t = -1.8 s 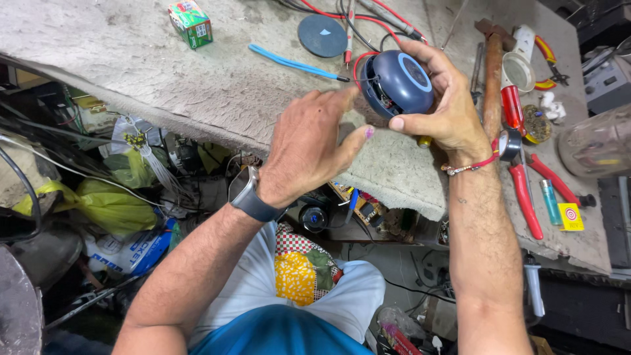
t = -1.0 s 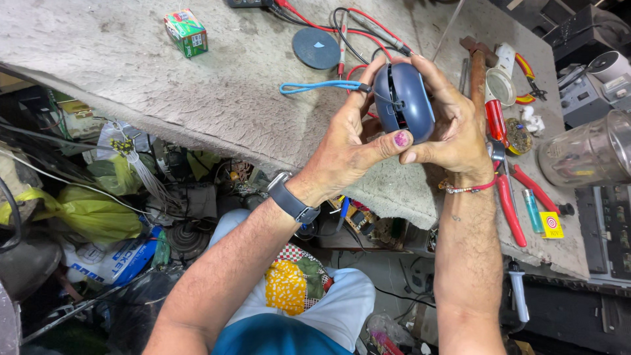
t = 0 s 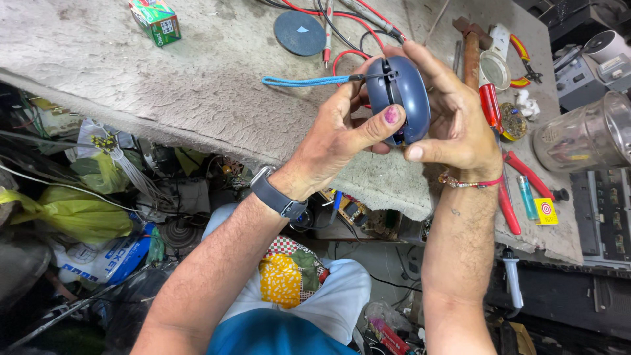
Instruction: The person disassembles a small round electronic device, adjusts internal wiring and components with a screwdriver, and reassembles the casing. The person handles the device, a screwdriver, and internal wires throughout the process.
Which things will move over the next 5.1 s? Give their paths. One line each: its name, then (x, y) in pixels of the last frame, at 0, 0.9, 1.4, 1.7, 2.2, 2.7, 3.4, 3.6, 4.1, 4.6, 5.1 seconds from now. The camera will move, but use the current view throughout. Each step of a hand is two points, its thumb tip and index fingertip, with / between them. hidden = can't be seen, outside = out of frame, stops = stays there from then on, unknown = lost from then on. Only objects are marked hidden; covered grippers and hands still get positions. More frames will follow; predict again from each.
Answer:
round blue mini speaker with strap: (397, 100) (396, 94) (389, 99) (387, 101) (383, 97) (401, 94) (398, 84) (402, 86) (403, 88) (405, 91) (407, 95)
left hand: (391, 116)/(383, 63) (396, 136)/(380, 67) (386, 129)/(365, 62) (385, 126)/(366, 66) (377, 125)/(348, 63) (401, 147)/(359, 53) (414, 136)/(368, 45) (417, 136)/(370, 46) (417, 141)/(373, 46) (423, 143)/(376, 47) (423, 146)/(383, 49)
right hand: (410, 157)/(411, 49) (420, 133)/(414, 49) (407, 142)/(407, 56) (401, 147)/(407, 60) (393, 141)/(402, 55) (424, 121)/(404, 51) (430, 110)/(405, 38) (434, 110)/(410, 40) (440, 118)/(418, 38) (443, 117)/(409, 43) (443, 124)/(412, 47)

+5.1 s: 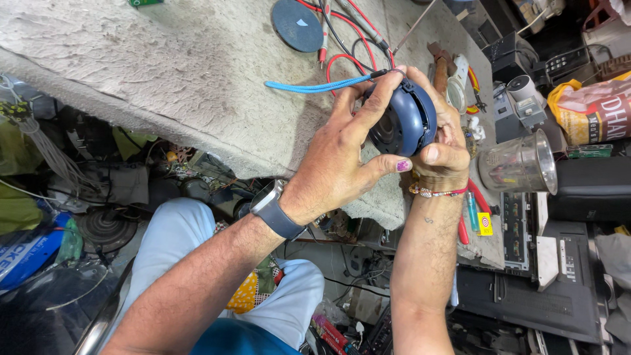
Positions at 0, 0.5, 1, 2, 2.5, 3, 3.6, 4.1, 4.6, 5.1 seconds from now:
round blue mini speaker with strap: (402, 116) (403, 120) (400, 122) (391, 128) (396, 129) (400, 131) (394, 139) (396, 139) (391, 129) (387, 134)
left hand: (409, 169)/(396, 69) (408, 174)/(400, 76) (414, 166)/(387, 63) (401, 134)/(383, 90) (410, 157)/(387, 78) (405, 171)/(381, 74) (402, 186)/(391, 87) (398, 176)/(372, 84) (396, 163)/(377, 82) (393, 170)/(372, 83)
right hand: (429, 151)/(408, 70) (424, 159)/(413, 75) (436, 163)/(402, 91) (402, 182)/(399, 97) (397, 188)/(406, 86) (405, 189)/(412, 89) (407, 192)/(401, 93) (405, 194)/(400, 96) (392, 189)/(399, 93) (376, 186)/(395, 99)

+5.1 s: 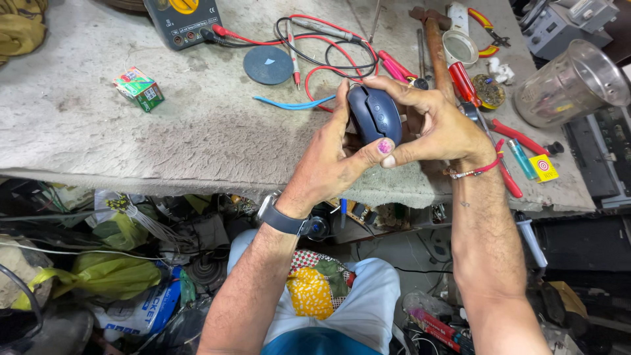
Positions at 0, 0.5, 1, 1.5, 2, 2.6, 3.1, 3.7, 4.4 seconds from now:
round blue mini speaker with strap: (375, 115) (357, 113) (383, 104) (345, 124) (340, 124) (331, 123) (327, 134) (330, 127) (331, 133)
yellow-handled screwdriver: hidden hidden hidden (400, 113) (400, 113) (400, 113) (400, 113) (400, 113) (425, 83)
left hand: (390, 145)/(344, 78) (382, 148)/(342, 84) (352, 106)/(343, 95) (348, 123)/(348, 87) (338, 126)/(338, 90) (324, 100)/(328, 87) (341, 98)/(323, 106) (348, 165)/(327, 87) (337, 165)/(338, 99)
right hand: (387, 165)/(368, 81) (355, 145)/(364, 76) (411, 101)/(382, 81) (360, 130)/(357, 94) (350, 136)/(356, 95) (356, 124)/(341, 107) (359, 115)/(354, 131) (405, 115)/(391, 103) (416, 92)/(455, 60)

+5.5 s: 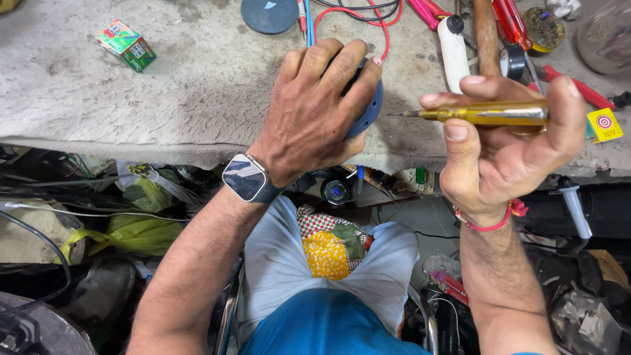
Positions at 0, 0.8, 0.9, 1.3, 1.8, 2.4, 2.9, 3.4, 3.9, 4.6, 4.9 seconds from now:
round blue mini speaker with strap: (359, 101) (349, 105) (348, 103) (346, 93) (347, 91) (348, 92) (346, 90) (346, 93) (349, 87) (349, 96) (349, 95)
yellow-handled screwdriver: (478, 114) (414, 136) (392, 129) (400, 67) (399, 61) (399, 53) (392, 57) (383, 58) (387, 48) (399, 59) (416, 53)
left hand: (355, 129)/(371, 65) (353, 144)/(362, 61) (353, 141)/(360, 57) (355, 125)/(352, 53) (363, 125)/(353, 50) (355, 117)/(350, 58) (357, 122)/(344, 63) (358, 121)/(348, 57) (359, 124)/(347, 56) (355, 123)/(350, 62) (361, 126)/(357, 55)
right hand: (454, 119)/(551, 96) (395, 134)/(436, 119) (385, 128)/(407, 101) (359, 94)/(380, 31) (375, 78)/(393, 17) (374, 63)/(388, 6) (370, 78)/outside (374, 72)/outside (364, 72)/outside (368, 63)/(388, 14) (420, 55)/(414, 38)

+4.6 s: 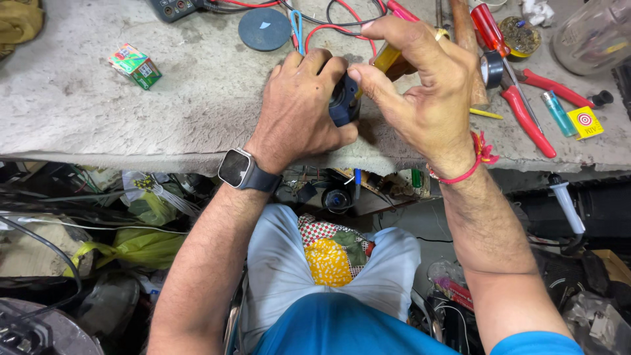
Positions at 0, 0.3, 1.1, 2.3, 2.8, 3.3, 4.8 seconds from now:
yellow-handled screwdriver: (383, 61) (394, 54) (397, 110) (403, 117) (387, 103) stops
left hand: (349, 125)/(341, 69) (355, 127)/(348, 62) (359, 143)/(357, 42) (367, 143)/(347, 41) (342, 150)/(353, 53) (343, 146)/(350, 62) (334, 137)/(338, 57)
right hand: (356, 67)/(370, 23) (400, 56)/(393, 42) (367, 130)/(365, 75) (358, 133)/(377, 79) (350, 143)/(347, 58) (357, 141)/(355, 62) (378, 103)/(413, 74)

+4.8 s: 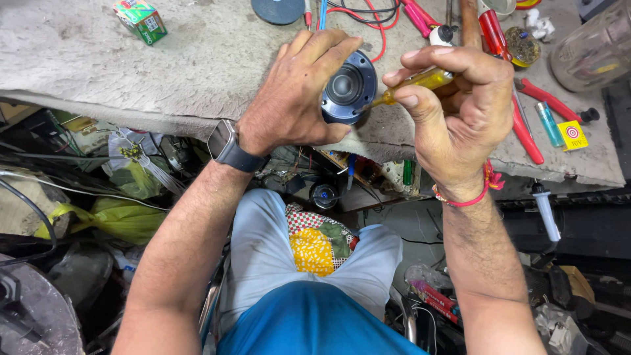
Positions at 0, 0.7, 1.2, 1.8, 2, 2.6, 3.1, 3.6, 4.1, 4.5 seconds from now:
round blue mini speaker with strap: (347, 89) (348, 84) (345, 84) (344, 84) (344, 84) (344, 83) (344, 82) (340, 80) (339, 86) (363, 44)
yellow-handled screwdriver: (409, 88) (388, 85) (389, 71) (384, 73) (383, 68) (377, 61) (382, 69) (429, 49) hidden hidden
left hand: (340, 124)/(358, 39) (348, 126)/(355, 35) (347, 128)/(351, 33) (348, 128)/(350, 34) (347, 127)/(347, 38) (351, 125)/(340, 28) (351, 124)/(337, 18) (346, 124)/outside (341, 122)/outside (346, 69)/outside
right hand: (397, 88)/(438, 62) (386, 88)/(399, 54) (397, 77)/(401, 36) (392, 55)/(400, 19) (399, 63)/(397, 27) (391, 54)/(392, 15) (384, 41)/(395, 5) (420, 45)/(442, 45) (360, 132)/(316, 45) (364, 99)/outside

